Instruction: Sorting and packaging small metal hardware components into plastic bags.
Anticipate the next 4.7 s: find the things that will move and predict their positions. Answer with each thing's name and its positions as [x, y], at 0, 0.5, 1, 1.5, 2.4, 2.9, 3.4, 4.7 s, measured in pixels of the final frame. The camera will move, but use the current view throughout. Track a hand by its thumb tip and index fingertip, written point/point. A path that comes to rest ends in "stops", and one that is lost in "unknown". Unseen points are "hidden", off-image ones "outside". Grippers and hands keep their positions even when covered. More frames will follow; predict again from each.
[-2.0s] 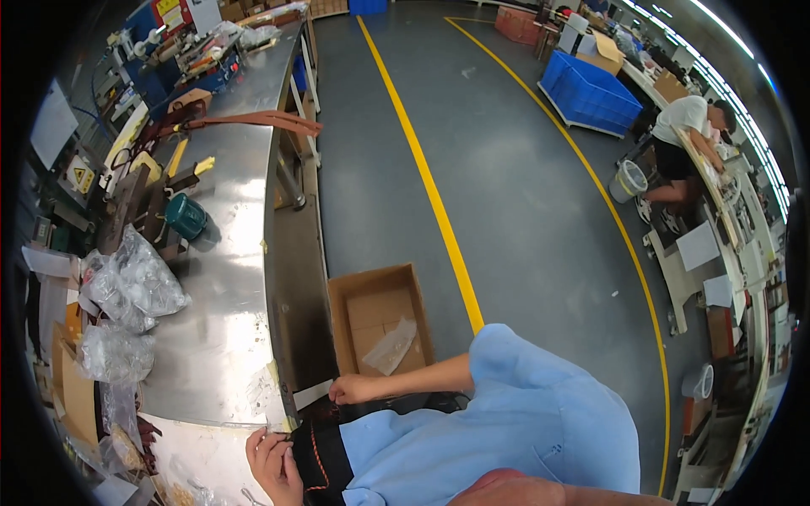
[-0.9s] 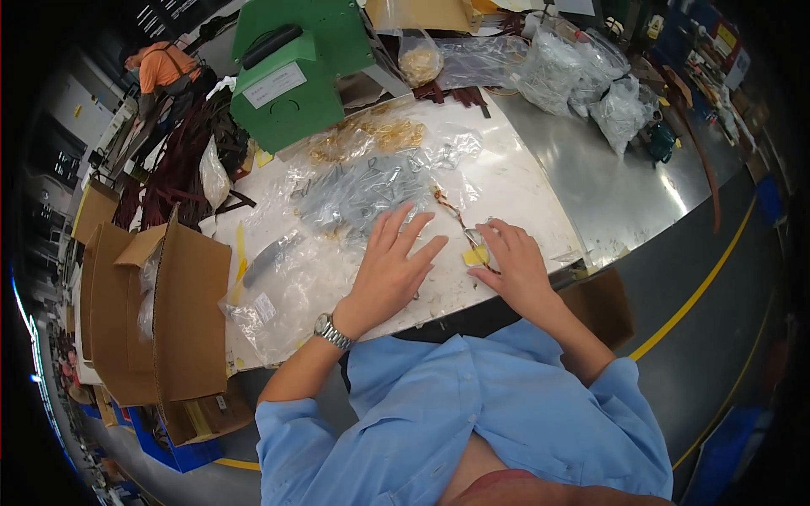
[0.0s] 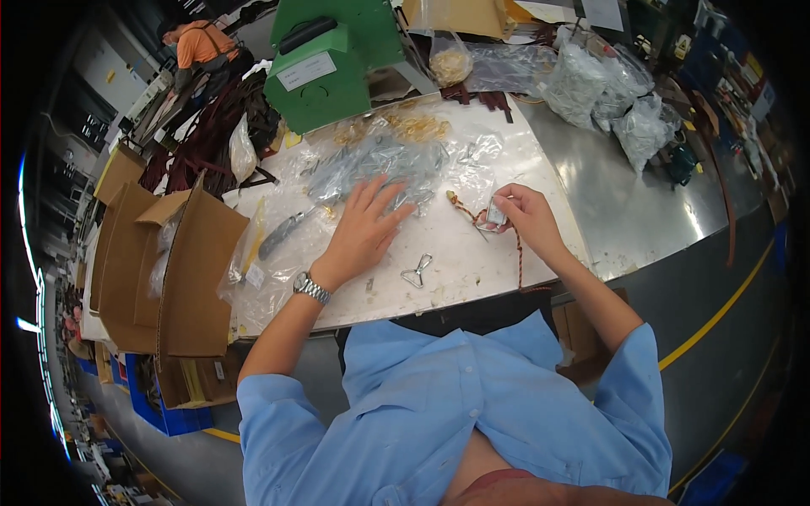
red braided cord with needle tool and tag: [487, 220] [489, 223] [483, 172] [458, 222] [441, 315] [445, 316] [441, 314] [428, 307]
silver swivel snap hook: [416, 271] [416, 271] [416, 271] [416, 271] [416, 271] [416, 271] hidden [402, 199]
silver swivel snap hook: hidden hidden [481, 221] [481, 221] [481, 221] [483, 221] [488, 207] [467, 156]
left hand: [390, 230]/[411, 212] [444, 221]/[450, 202] [428, 179]/[432, 182] [386, 224]/[387, 220] [381, 282]/[374, 276] [393, 287]/[406, 275] [406, 248]/[419, 233] [424, 194]/[429, 193]
right hand: [496, 199]/[491, 205] [479, 194]/[471, 202] [501, 164]/[494, 175] [517, 206]/[507, 219] [521, 296]/[521, 288] [493, 232]/[491, 218] [505, 226]/[499, 212] [489, 206]/[499, 200]

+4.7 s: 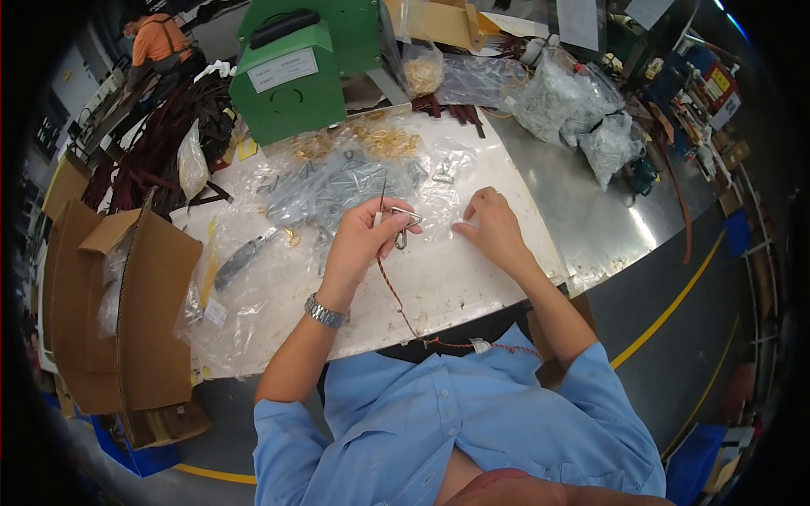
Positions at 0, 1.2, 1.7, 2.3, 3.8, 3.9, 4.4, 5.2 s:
red braided cord with needle tool and tag: [415, 335] [411, 335] [413, 336] [408, 335] [408, 342] [407, 342] [407, 344] [453, 347]
silver swivel snap hook: [404, 228] [427, 240] [423, 255] [420, 232] [440, 238] [440, 247] [452, 242] [450, 287]
small clear plastic bag: [445, 215] [456, 226] [463, 245] [470, 232] [472, 232] [472, 230] [468, 229] [444, 282]
left hand: [406, 215]/[410, 214] [422, 234]/[426, 229] [426, 246]/[428, 243] [411, 223]/[418, 227] [423, 241]/[433, 243] [431, 246]/[435, 250] [434, 250]/[432, 259] [426, 284]/[437, 270]
right hand: [464, 224]/[474, 217] [463, 221]/[445, 218] [455, 264]/[453, 257] [468, 218]/[462, 228] [463, 232]/[450, 227] [460, 236]/[447, 232] [450, 243]/[430, 245] [448, 298]/[428, 316]

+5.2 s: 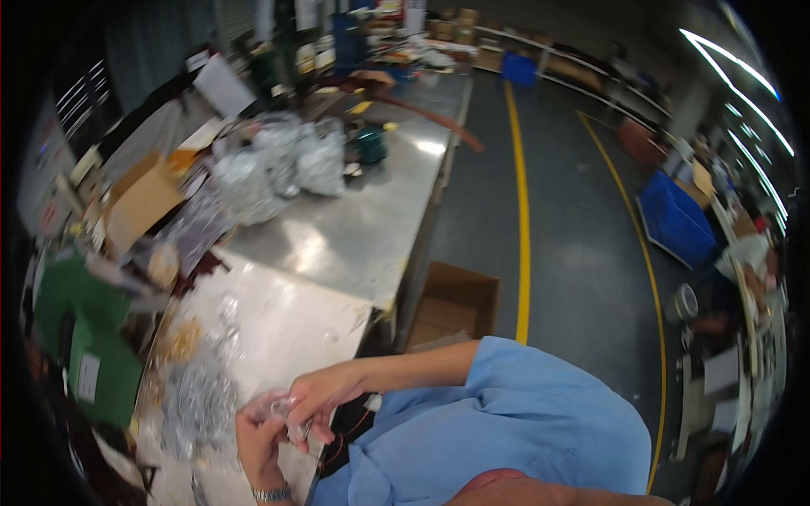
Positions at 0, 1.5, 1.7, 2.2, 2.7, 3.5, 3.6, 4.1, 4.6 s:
red braided cord with needle tool and tag: [348, 430] [345, 457] [349, 458] [342, 460] [319, 450] [320, 443] [317, 446] stops
silver swivel snap hook: [286, 407] [302, 400] [303, 394] [284, 379] [289, 301] stops
small clear plastic bag: [281, 407] [302, 399] [304, 393] [285, 378] [289, 300] stops
silver swivel snap hook: hidden hidden hidden hidden hidden [236, 402] [228, 405] [237, 379] [250, 358]
small clear plastic bag: hidden hidden hidden hidden hidden [239, 403] [235, 404] [244, 387] [256, 365]
left hand: [281, 414]/[281, 396] [303, 408]/[308, 389] [306, 402]/[312, 391] [285, 405]/[291, 392] [239, 422]/[232, 406] [230, 413]/[221, 397] [219, 412]/[211, 399] [218, 389]/[224, 386] [237, 370]/[245, 369]
right hand: [291, 416]/[300, 435] [330, 399]/[305, 389] [332, 394]/[308, 385] [303, 372]/[283, 366] [292, 360]/[265, 346] [266, 381]/[240, 372] [266, 381]/[240, 369] [248, 379]/[253, 379] [253, 336]/[254, 347]

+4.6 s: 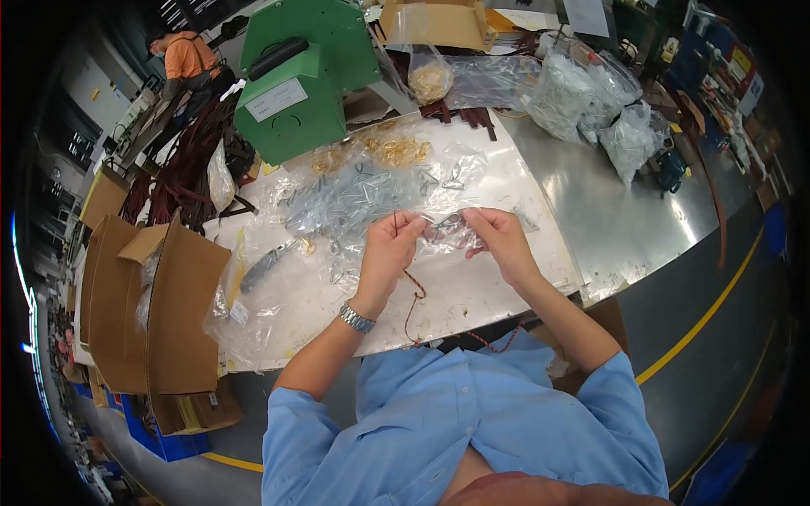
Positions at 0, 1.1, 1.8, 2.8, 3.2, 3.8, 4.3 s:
silver swivel snap hook: [444, 225] [443, 276] [446, 234] [430, 230] [436, 246] [435, 283] [442, 271]
small clear plastic bag: [443, 234] [449, 271] [450, 226] [455, 231] [442, 240] [444, 260] [439, 263]
left hand: [422, 221]/[429, 228] [433, 243]/[433, 246] [440, 242]/[449, 253] [422, 232]/[433, 226] [439, 248]/[439, 264] [436, 261]/[446, 249] [439, 251]/[433, 252]
right hand: [468, 212]/[455, 220] [435, 266]/[436, 275] [470, 196]/[436, 198] [468, 209]/[443, 209] [453, 230]/[439, 217] [432, 270]/[411, 253] [439, 275]/[431, 278]

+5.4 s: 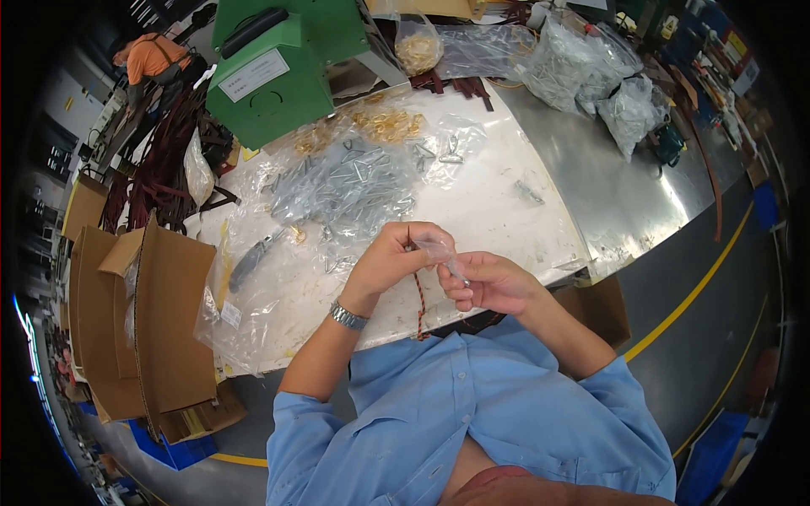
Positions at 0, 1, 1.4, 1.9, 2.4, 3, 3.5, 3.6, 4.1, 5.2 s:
red braided cord with needle tool and tag: [420, 331] [420, 337] [416, 336] [410, 324] [406, 322] [410, 314] [413, 315] [412, 316] [409, 324] [414, 326]
silver swivel snap hook: [451, 152] [451, 152] [451, 152] [451, 152] [451, 152] hidden hidden hidden hidden [430, 211]
silver swivel snap hook: [456, 271] [463, 262] [449, 238] [457, 244] [486, 212] [476, 182] [469, 162] [490, 158] stops
small clear plastic bag: [444, 258] [462, 260] [447, 235] [457, 241] [486, 208] [477, 179] [470, 158] [489, 155] stops
left hand: [444, 251]/[450, 251] [456, 266]/[477, 253] [438, 233]/[456, 231] [443, 239]/[457, 226] [439, 238]/[454, 234] [429, 217]/[441, 218] [424, 211]/[436, 215] [420, 208]/[433, 212] [424, 212]/[426, 209] [427, 208]/[429, 206]
right hand: [462, 262]/[442, 275] [469, 262]/[465, 265] [455, 242]/[450, 242] [463, 246]/[465, 262] [492, 217]/[494, 228] [467, 166]/[462, 158] [478, 183]/[474, 174] [477, 198]/[467, 188] [465, 185]/[461, 165] [441, 216]/[439, 206]

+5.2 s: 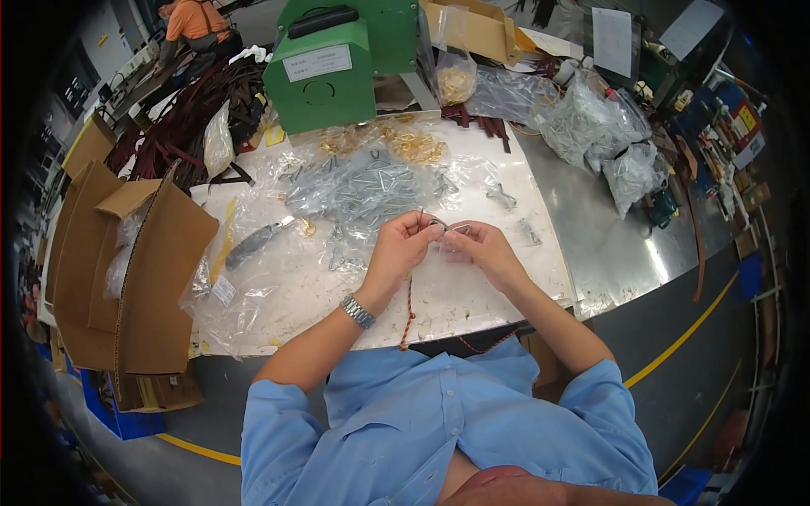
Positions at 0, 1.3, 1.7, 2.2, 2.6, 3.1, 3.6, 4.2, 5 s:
silver swivel snap hook: [439, 231] [448, 260] [442, 243] [463, 253] [467, 278] [457, 251] [458, 258] [468, 255] [464, 277]
small clear plastic bag: [453, 243] [474, 248] [481, 277] [488, 229] [482, 233] [481, 245] [482, 242] [469, 253] [451, 262]
left hand: [438, 227]/[439, 226] [452, 251]/[450, 247] [444, 236]/[443, 236] [456, 263]/[461, 263] [460, 284]/[459, 287] [450, 259]/[451, 261] [449, 260]/[449, 270] [438, 250]/[445, 243] [453, 273]/[459, 264]
right hand: [449, 238]/[447, 229] [486, 257]/[483, 244] [473, 279]/[474, 282] [495, 213]/[483, 219] [484, 217]/[474, 221] [488, 233]/[474, 233] [486, 234]/[472, 229] [471, 255]/[462, 234] [469, 273]/[447, 288]

